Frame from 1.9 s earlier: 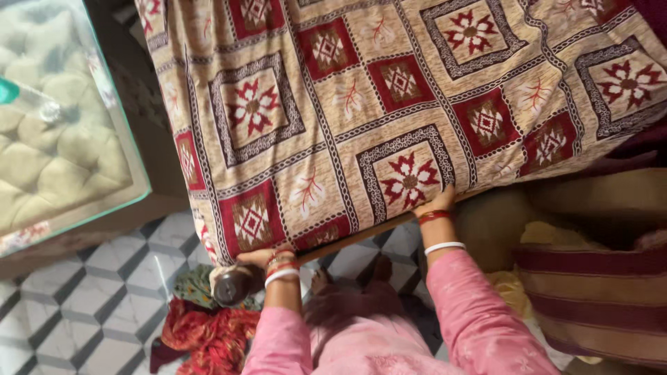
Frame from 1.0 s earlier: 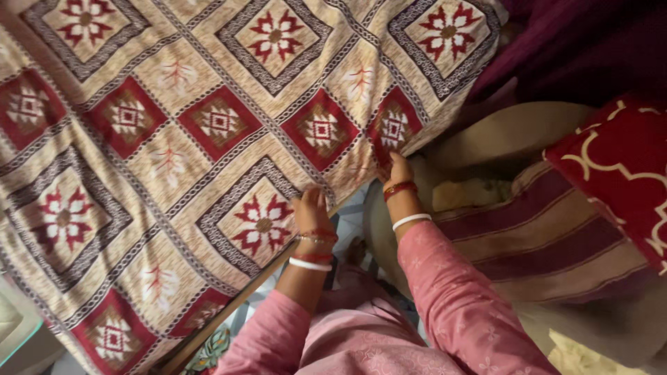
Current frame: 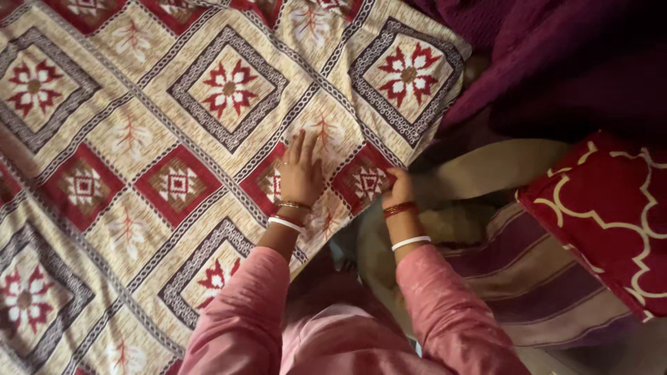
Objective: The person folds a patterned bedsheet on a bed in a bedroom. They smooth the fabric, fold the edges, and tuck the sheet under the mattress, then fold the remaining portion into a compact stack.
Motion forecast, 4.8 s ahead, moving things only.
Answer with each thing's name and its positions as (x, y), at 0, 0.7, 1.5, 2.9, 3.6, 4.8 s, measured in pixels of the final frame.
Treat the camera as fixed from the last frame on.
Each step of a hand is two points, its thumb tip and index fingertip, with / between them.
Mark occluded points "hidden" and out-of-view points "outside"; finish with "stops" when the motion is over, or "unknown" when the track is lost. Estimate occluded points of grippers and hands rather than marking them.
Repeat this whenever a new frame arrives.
red and beige patterned bedsheet: (198, 151) (192, 124) (209, 117) (207, 77) (220, 37) (195, 43)
left hand: (321, 160)/(314, 135) (361, 179)/(383, 165) (367, 189)/(370, 180) (374, 88)/(383, 84) outside (337, 2)/outside
right hand: (389, 165)/(389, 162) (399, 156)/(416, 147) (366, 186)/(360, 182) (424, 73)/(422, 66) (437, 11)/outside (397, 26)/(401, 23)

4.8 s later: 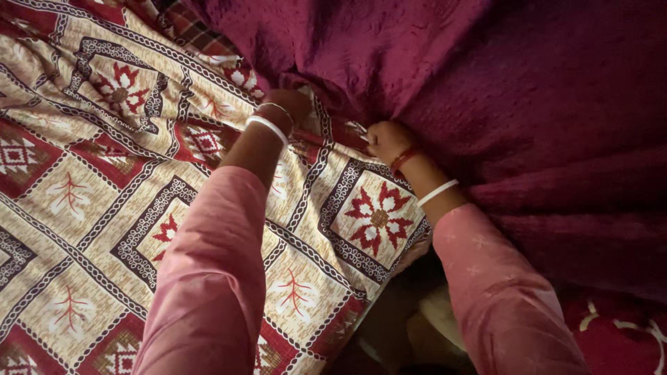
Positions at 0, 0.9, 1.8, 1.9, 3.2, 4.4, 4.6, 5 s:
red and beige patterned bedsheet: (146, 193) (172, 191) (214, 196) (207, 193) (153, 190) (44, 175) (56, 170) (98, 155)
left hand: (303, 114)/(304, 104) (360, 151)/(362, 149) (410, 236)/(421, 230) (399, 235)/(411, 232) (327, 129)/(321, 117) (197, 128)/(191, 113) (179, 106)/(179, 97) (279, 92)/(279, 65)
right hand: (368, 148)/(371, 144) (393, 155)/(385, 134) (404, 253)/(414, 237) (399, 247)/(414, 229) (347, 143)/(355, 131) (213, 95)/(222, 83) (233, 92)/(237, 86) (265, 5)/outside

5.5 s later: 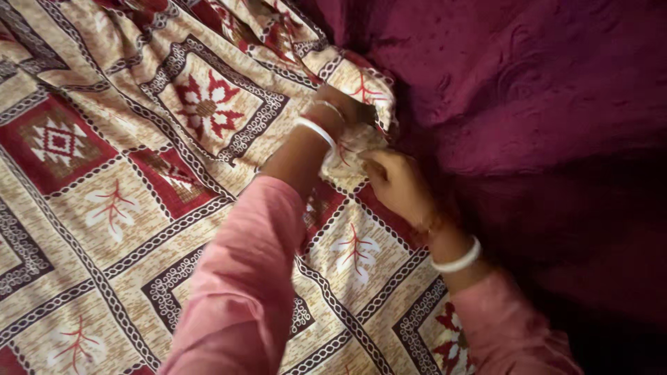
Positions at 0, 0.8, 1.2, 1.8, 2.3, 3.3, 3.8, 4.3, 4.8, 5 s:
red and beige patterned bedsheet: (182, 187) (194, 185) (194, 183) (206, 180) (200, 187) (214, 187) (222, 190) (215, 200) (201, 199) (196, 208)
left hand: (361, 122)/(359, 116) (329, 31)/(323, 8) (329, 88)/(319, 64) (352, 116)/(361, 108) (358, 130)/(372, 112) (401, 138)/(402, 123) (434, 203)/(434, 194) (445, 202)/(443, 197) (449, 236)/(446, 229) (443, 234)/(444, 228)
right hand: (366, 165)/(361, 151) (397, 134)/(392, 140) (386, 137)/(387, 135) (414, 156)/(416, 136) (412, 129)/(438, 112) (424, 178)/(427, 146) (465, 218)/(461, 221) (449, 233)/(450, 223) (457, 250)/(455, 242) (455, 239)/(459, 234)

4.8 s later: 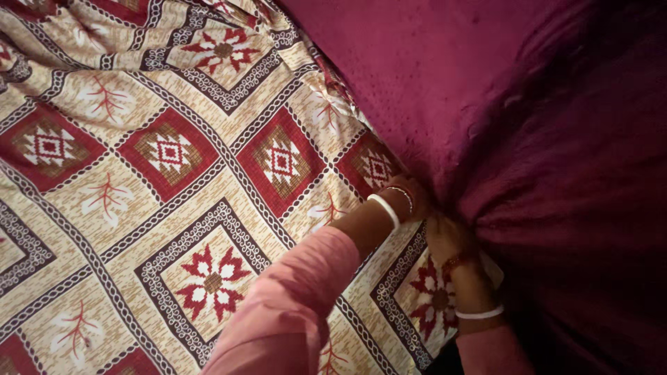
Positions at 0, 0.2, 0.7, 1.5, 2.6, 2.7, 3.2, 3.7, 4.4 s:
red and beige patterned bedsheet: (188, 193) (183, 200) (133, 247) (128, 320) outside outside outside outside outside
left hand: (426, 211)/(424, 205) (420, 209)/(421, 203) (328, 185)/(319, 155) (101, 358)/(71, 344) outside outside outside outside outside
right hand: (436, 225)/(435, 218) (431, 212)/(435, 208) (329, 212)/(331, 181) (192, 340)/(173, 313) outside outside outside outside outside

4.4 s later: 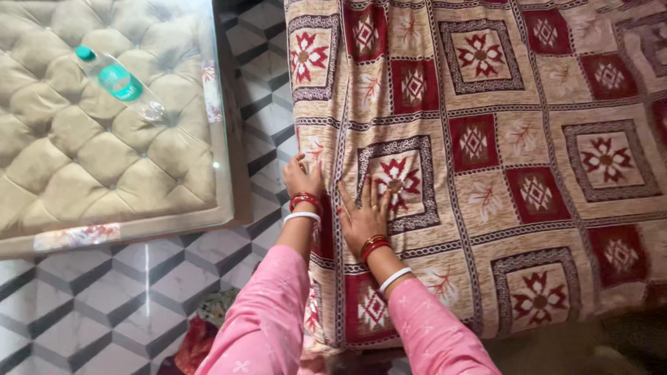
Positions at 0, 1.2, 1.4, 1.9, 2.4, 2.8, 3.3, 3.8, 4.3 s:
red and beige patterned bedsheet: (474, 161) (443, 172) (438, 168) (426, 158) (420, 163) (403, 144) (385, 144) (377, 152) (382, 167)
left hand: (316, 157)/(303, 153) (293, 144)/(288, 151) (303, 150)/(300, 150) (305, 170)/(294, 155) (350, 239)/(353, 232) (322, 248)/(327, 241) (305, 233)/(309, 232) (307, 223)/(307, 222) (311, 253)/(311, 261)
right hand: (341, 210)/(341, 181) (370, 190)/(388, 170) (350, 203)/(372, 181) (335, 230)/(350, 211) (341, 268)/(345, 271) (322, 260)/(328, 260) (307, 262)/(309, 256) (314, 313)/(314, 314) (318, 339)/(313, 337)

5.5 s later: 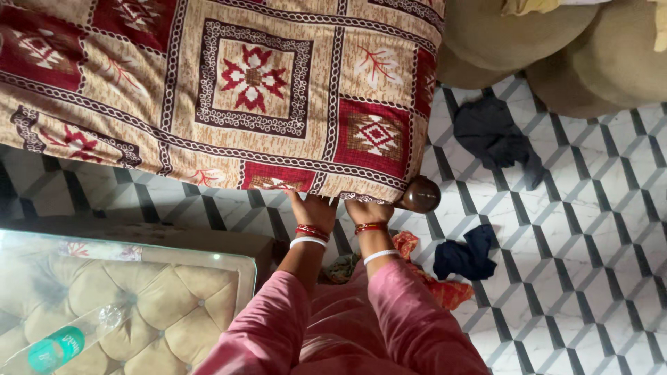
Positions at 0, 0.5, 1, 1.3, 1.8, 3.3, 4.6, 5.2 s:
red and beige patterned bedsheet: (224, 89) (219, 87) (216, 81) (229, 79) (226, 53) (152, 0) (160, 26) (167, 23)
left hand: (286, 186)/(318, 169) (279, 178)/(298, 174) (239, 178)/(260, 180) (232, 175)/(247, 171) (174, 170)/(168, 174) (80, 150)/(85, 149) (165, 162)/(144, 170) (176, 163)/(188, 140)
right hand: (390, 177)/(371, 159) (385, 187)/(373, 173) (336, 183)/(318, 180) (275, 178)/(255, 180) (182, 105)/(182, 85) (67, 127)/(35, 106) (144, 164)/(129, 162) (130, 174)/(140, 151)

